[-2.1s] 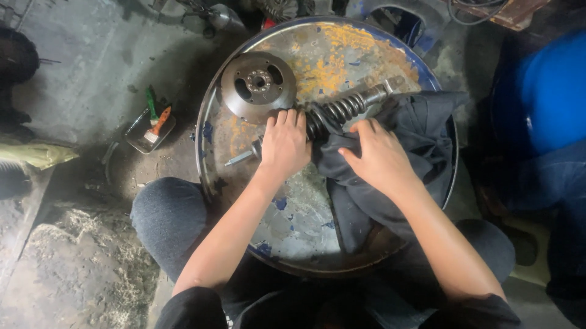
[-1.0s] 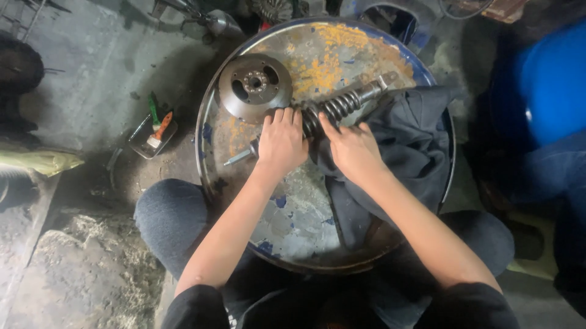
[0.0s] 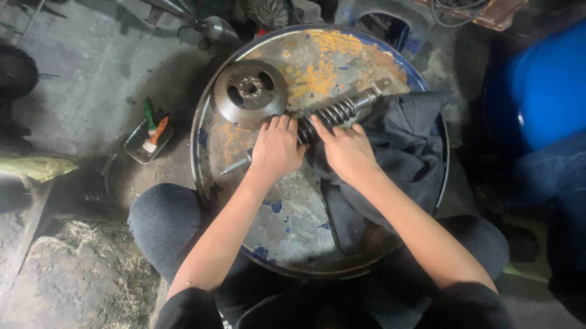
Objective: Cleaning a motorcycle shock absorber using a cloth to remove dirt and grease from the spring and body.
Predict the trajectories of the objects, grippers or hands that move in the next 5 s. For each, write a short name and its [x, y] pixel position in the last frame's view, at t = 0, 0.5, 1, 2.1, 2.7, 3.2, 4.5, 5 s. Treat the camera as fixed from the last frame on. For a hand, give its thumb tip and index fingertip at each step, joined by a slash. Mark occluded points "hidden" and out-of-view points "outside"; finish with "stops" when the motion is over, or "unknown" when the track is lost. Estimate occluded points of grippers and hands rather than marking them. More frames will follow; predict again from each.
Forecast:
right hand: [329, 143]/[314, 119] [328, 141]/[311, 119] [332, 145]/[314, 122] [332, 151]/[319, 128] [333, 152]/[319, 126] [322, 135]/[311, 118] [323, 137]/[311, 118] [334, 156]/[319, 128]

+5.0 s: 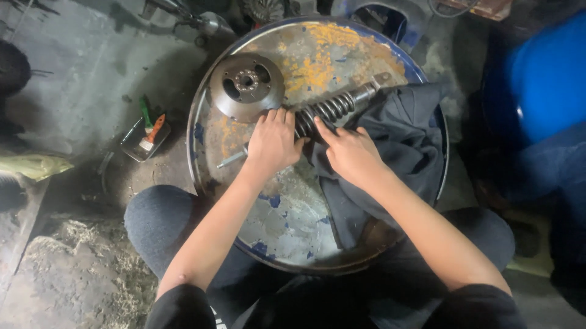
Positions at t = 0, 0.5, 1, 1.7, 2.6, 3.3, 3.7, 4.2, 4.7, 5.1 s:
right hand: [333, 149]/[317, 121] [320, 134]/[308, 114] [334, 151]/[316, 122] [327, 152]/[316, 119] [331, 148]/[312, 118] [326, 134]/[311, 117] [334, 154]/[317, 122] [332, 140]/[311, 117] [335, 152]/[318, 122] [337, 146]/[312, 118]

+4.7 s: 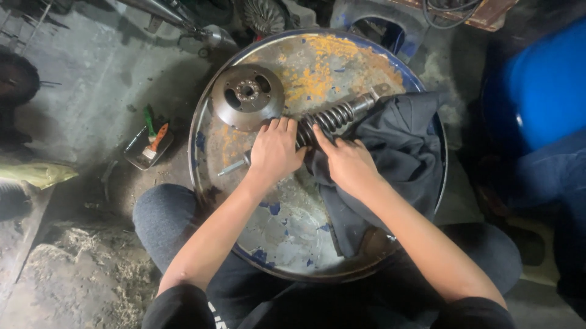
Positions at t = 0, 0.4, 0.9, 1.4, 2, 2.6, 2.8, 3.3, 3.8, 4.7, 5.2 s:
left hand: [304, 153]/[290, 131] [304, 152]/[290, 130] [302, 154]/[290, 132] [306, 153]/[289, 131] [301, 155]/[289, 131] [307, 162]/[289, 135] [303, 165]/[293, 135] [289, 154]/[286, 130] [297, 154]/[286, 130] stops
right hand: [333, 158]/[316, 129] [336, 152]/[311, 125] [325, 149]/[306, 119] [336, 159]/[317, 131] [321, 145]/[303, 119] [333, 167]/[314, 137] [327, 160]/[308, 131] [324, 152]/[303, 123] [328, 159]/[309, 129] stops

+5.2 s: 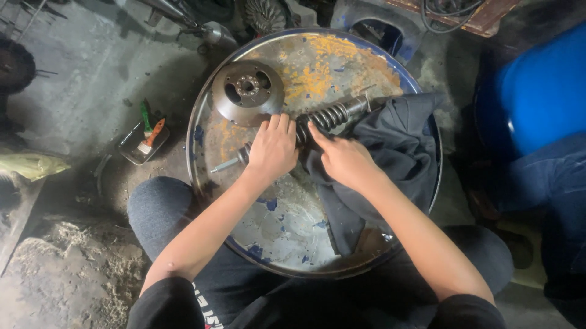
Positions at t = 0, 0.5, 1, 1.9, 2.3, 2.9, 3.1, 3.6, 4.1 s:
left hand: [293, 152]/[287, 128] [292, 153]/[288, 133] [299, 153]/[288, 130] [298, 154]/[288, 130] [300, 156]/[288, 132] [297, 159]/[288, 132] [301, 158]/[288, 132] [304, 158]/[287, 133] [291, 158]/[290, 139]

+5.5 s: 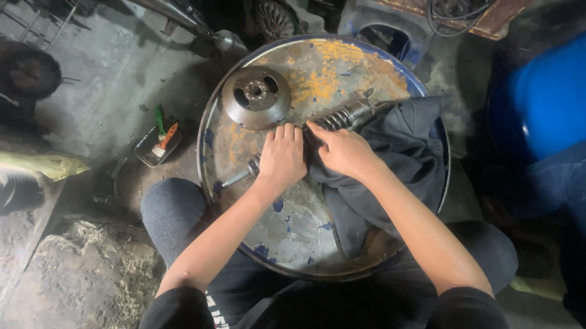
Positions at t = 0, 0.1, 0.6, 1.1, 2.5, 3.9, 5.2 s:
left hand: [294, 160]/[294, 139] [293, 160]/[294, 139] [303, 159]/[295, 136] [302, 161]/[295, 140] [300, 161]/[295, 138] [310, 160]/[294, 137] [311, 162]/[298, 137]
right hand: [328, 149]/[309, 127] [328, 151]/[308, 126] [335, 164]/[317, 135] [327, 153]/[309, 128] [327, 159]/[310, 129] [334, 172]/[317, 143] [330, 163]/[311, 134]

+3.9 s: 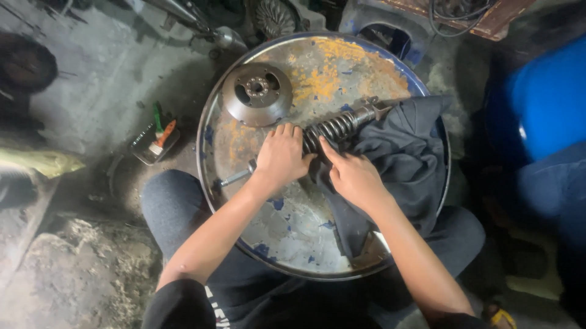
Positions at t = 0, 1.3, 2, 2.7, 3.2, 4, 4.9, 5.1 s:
right hand: [336, 171]/[319, 141] [332, 162]/[313, 132] [335, 170]/[318, 140] [337, 171]/[319, 140] [330, 161]/[312, 132] [335, 170]/[318, 139] [329, 163]/[314, 128] [327, 161]/[312, 128]

